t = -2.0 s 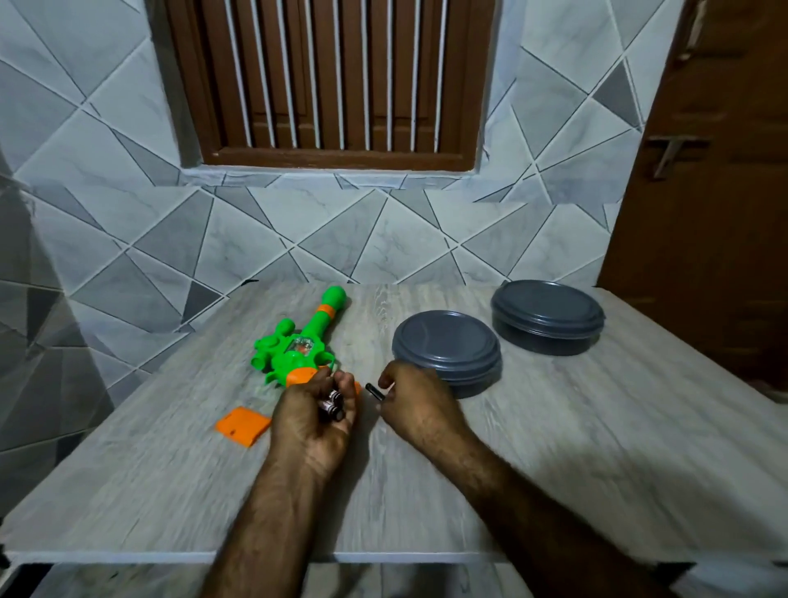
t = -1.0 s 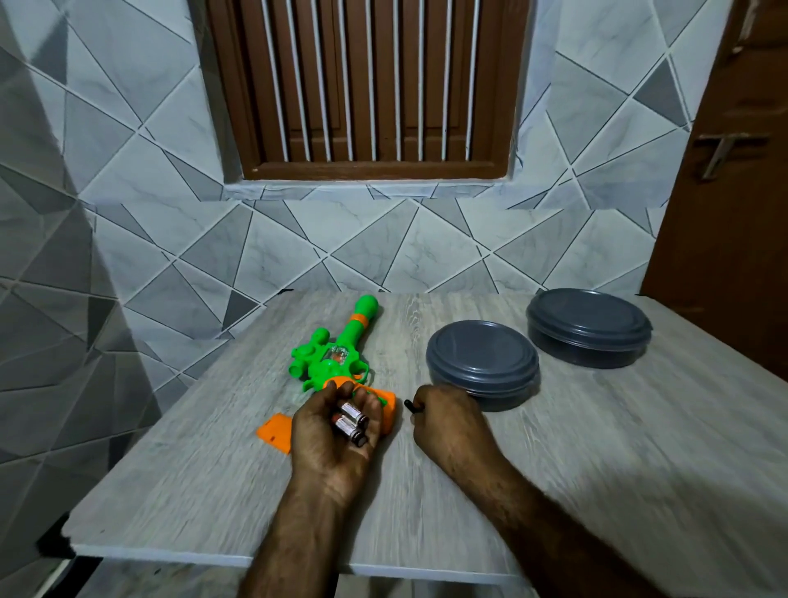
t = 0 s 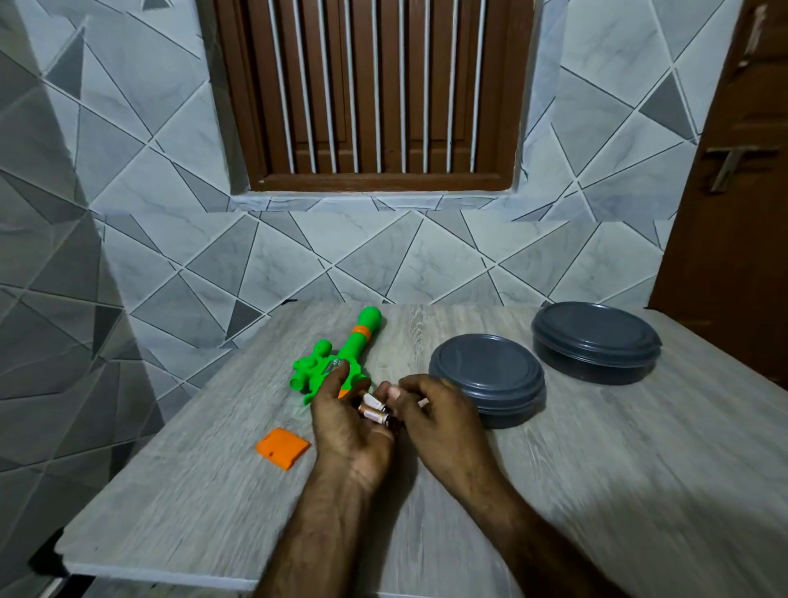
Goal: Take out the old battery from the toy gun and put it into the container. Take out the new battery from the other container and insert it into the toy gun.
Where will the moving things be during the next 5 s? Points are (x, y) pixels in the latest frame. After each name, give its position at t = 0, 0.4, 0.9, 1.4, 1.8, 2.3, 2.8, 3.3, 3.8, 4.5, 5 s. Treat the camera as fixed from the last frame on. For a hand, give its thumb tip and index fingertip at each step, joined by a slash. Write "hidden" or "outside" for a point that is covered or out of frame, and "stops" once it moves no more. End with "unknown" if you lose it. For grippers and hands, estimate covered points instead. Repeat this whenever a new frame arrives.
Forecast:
orange battery cover: (282, 448) (282, 448) (282, 448) (282, 448) (282, 448) (292, 432) (343, 438) (318, 435) stops
bunch of black and copper batteries: (376, 409) (402, 389) (402, 386) (405, 396) (408, 404) (384, 395) (389, 401) hidden hidden (424, 351) (479, 354)
left hand: (360, 359)/(377, 375) (388, 341)/(431, 359) (395, 329)/(398, 366) (380, 349)/(394, 364) (346, 428)/(357, 429) (336, 453)/(320, 444) (355, 442)/(340, 407) (406, 386)/(396, 376) (403, 387)/(389, 388) (415, 360)/(422, 359) (487, 333)/(505, 342)
right hand: (391, 386)/(392, 386) (396, 391)/(401, 400) (403, 386)/(415, 384) (411, 398)/(421, 387) (430, 385)/(431, 383) (385, 387)/(396, 377) (388, 394)/(385, 384) (418, 400)/(419, 391) (416, 397)/(414, 394) (417, 356)/(417, 355) (486, 347)/(477, 343)

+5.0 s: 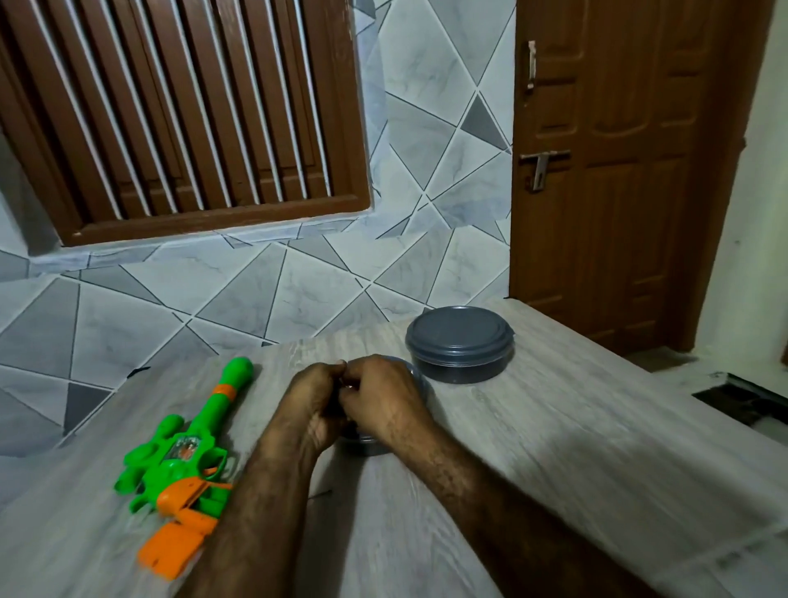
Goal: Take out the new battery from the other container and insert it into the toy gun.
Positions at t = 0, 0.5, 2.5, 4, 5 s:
bunch of black and copper batteries: (341, 392) (427, 355) hidden hidden hidden
dark grey round lid: (459, 333) (459, 333) (478, 327) (487, 302) (482, 324)
left hand: (348, 367)/(366, 373) (426, 342)/(435, 337) (465, 324)/(470, 336) (454, 286)/(462, 299) (444, 321)/(438, 327)
right hand: (344, 385)/(338, 381) (457, 320)/(462, 326) (496, 320)/(506, 324) (520, 284)/(524, 293) (518, 310)/(526, 321)

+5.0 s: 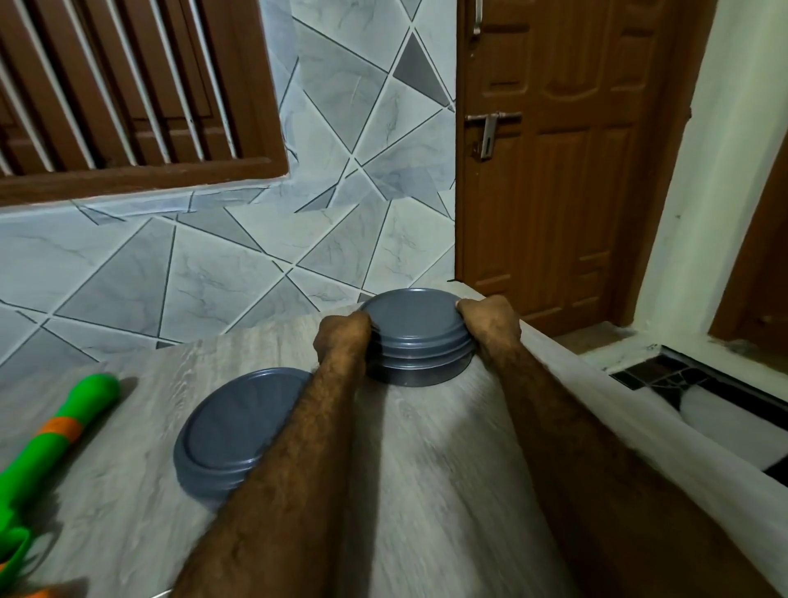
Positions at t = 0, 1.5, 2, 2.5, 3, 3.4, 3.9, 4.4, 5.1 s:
dark grey round lid: (240, 422) (240, 422) (236, 440) (238, 453) (255, 443) (258, 436) (251, 407) (329, 344) (461, 438)
left hand: (368, 316)/(362, 324) (255, 352)/(243, 375) (216, 424)/(183, 426) (265, 473)/(235, 402) (285, 505)/(246, 411) (283, 542)/(249, 413) (263, 465)/(232, 388) (222, 396)/(212, 391) (218, 437)/(228, 419)
right hand: (457, 299)/(468, 311) (304, 351)/(321, 357) (270, 407)/(312, 395) (271, 419)/(316, 416) (276, 423)/(307, 423) (274, 418)/(304, 423) (274, 376)/(290, 385) (289, 286)/(327, 280) (344, 444)/(352, 423)

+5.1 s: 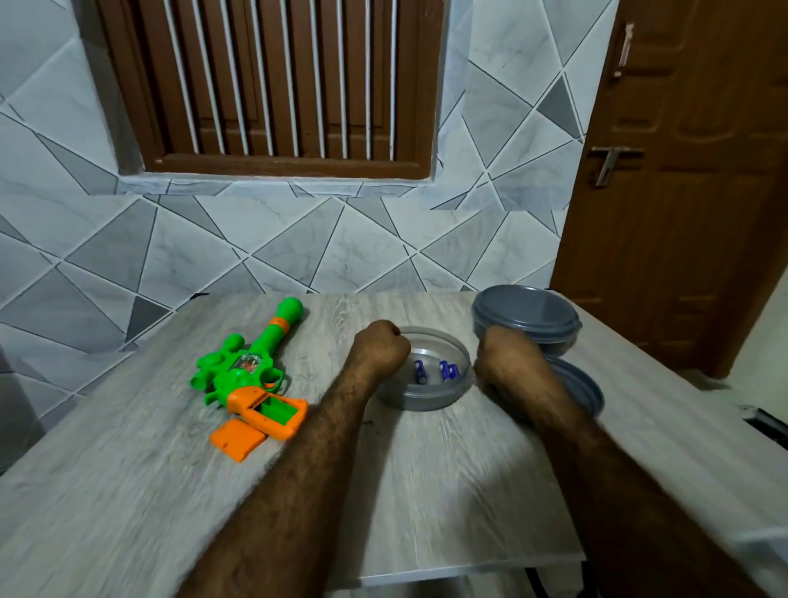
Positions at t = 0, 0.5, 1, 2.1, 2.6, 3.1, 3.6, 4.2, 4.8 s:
blue battery: (453, 371) hidden hidden (429, 371) (420, 340) (364, 342) (283, 378) (266, 403) (288, 392)
blue battery: (445, 371) hidden hidden hidden (405, 328) (332, 338) (244, 368) (231, 390) (217, 413)
blue battery: (420, 371) hidden hidden hidden (408, 345) (341, 357) (257, 385) hidden hidden
left hand: (401, 343)/(400, 337) (427, 357)/(414, 352) (425, 359)/(416, 357) (416, 354)/(423, 361) (410, 343)/(414, 335) (347, 348)/(348, 340) (263, 372)/(260, 364) (223, 388)/(223, 383) (224, 399)/(227, 399)
right hand: (477, 370)/(483, 359) (436, 355)/(439, 337) (441, 346)/(444, 335) (425, 351)/(429, 352) (417, 329)/(417, 322) (364, 355)/(361, 323) (285, 393)/(288, 373) (271, 403)/(277, 388) (248, 417)/(289, 405)

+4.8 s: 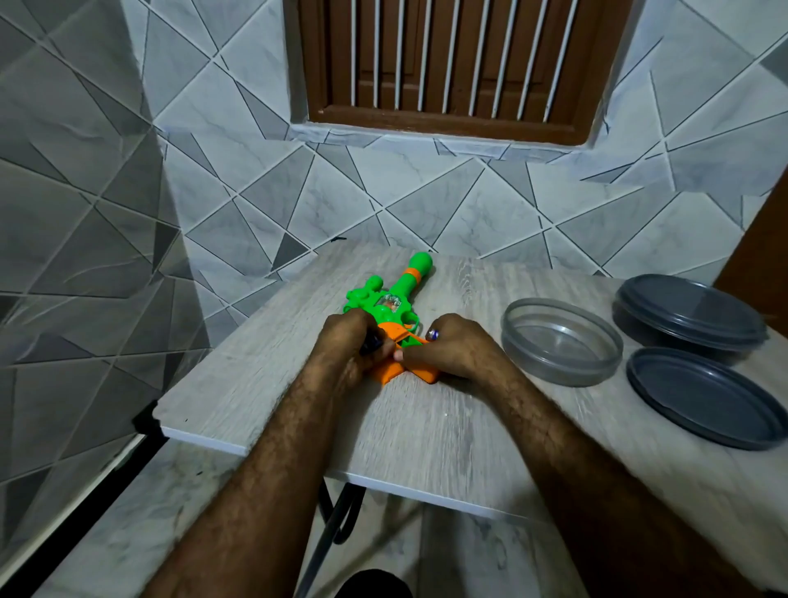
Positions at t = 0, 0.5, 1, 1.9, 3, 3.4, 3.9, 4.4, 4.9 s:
green and orange toy gun: (392, 307) (390, 295) (384, 293) (383, 287) (404, 279) (404, 282) (393, 280) stops
blue battery: (433, 334) (436, 315) (427, 308) (394, 327) hidden hidden hidden hidden hidden
blue battery: (373, 338) (368, 348) (379, 348) (376, 348) (397, 337) (395, 341) (458, 292) (414, 324) (406, 327)
blue battery: hidden hidden (371, 351) (369, 348) (388, 335) (386, 337) (383, 335) (384, 343) (381, 345)
left hand: (375, 329)/(378, 328) (381, 309)/(379, 321) (393, 304)/(405, 304) (392, 300)/(408, 303) (408, 282)/(421, 284) (408, 289)/(428, 294) (397, 286)/(414, 286) (403, 299)/(422, 303) (401, 302)/(418, 300)
right hand: (397, 348)/(429, 346) (400, 337)/(428, 337) (419, 311)/(419, 322) (409, 332)/(397, 325) (432, 341)/(422, 330) (424, 341)/(415, 333) (454, 302)/(458, 292) (419, 326)/(423, 322) (416, 337)/(406, 323)

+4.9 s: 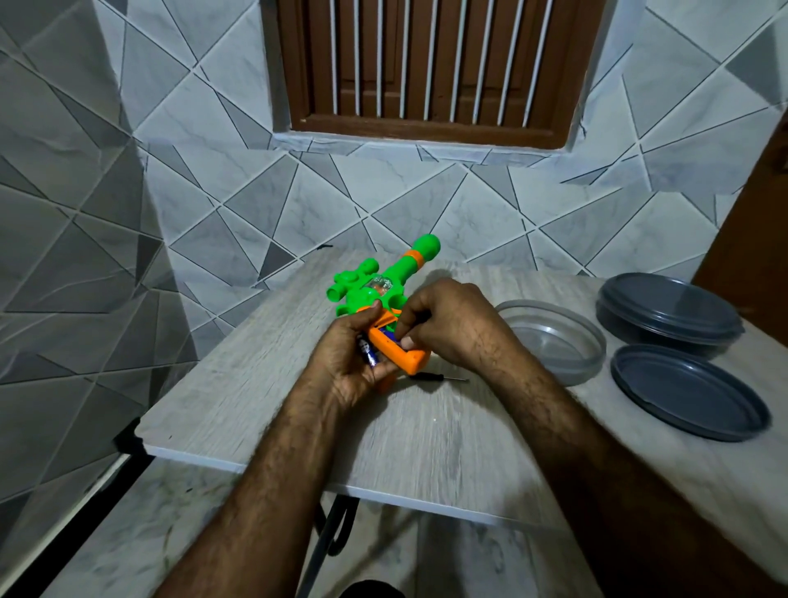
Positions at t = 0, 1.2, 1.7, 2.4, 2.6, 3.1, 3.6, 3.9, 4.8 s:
green and orange toy gun: (382, 291) (380, 286) (382, 283) (377, 275) (382, 274) (371, 281) (381, 282) (385, 285) (358, 277)
blue battery: (392, 334) (395, 316) (395, 313) (396, 326) (401, 328) (390, 327) (393, 334) (396, 337) (371, 328)
blue battery: (368, 353) (372, 353) (386, 360) (408, 318) (412, 324) (424, 319) (398, 317) (406, 329) (379, 323)
left hand: (387, 309)/(403, 306) (386, 294)/(402, 304) (386, 293)/(400, 303) (383, 296)/(391, 302) (388, 299)/(397, 304) (378, 298)/(389, 300) (383, 302)/(394, 301) (388, 305)/(399, 312) (360, 294)/(371, 301)
right hand: (402, 344)/(391, 330) (377, 348)/(383, 333) (391, 374)/(393, 353) (420, 316)/(409, 311) (419, 320)/(411, 313) (419, 328)/(427, 307) (399, 318)/(379, 299) (403, 325)/(386, 312) (398, 323)/(379, 312)

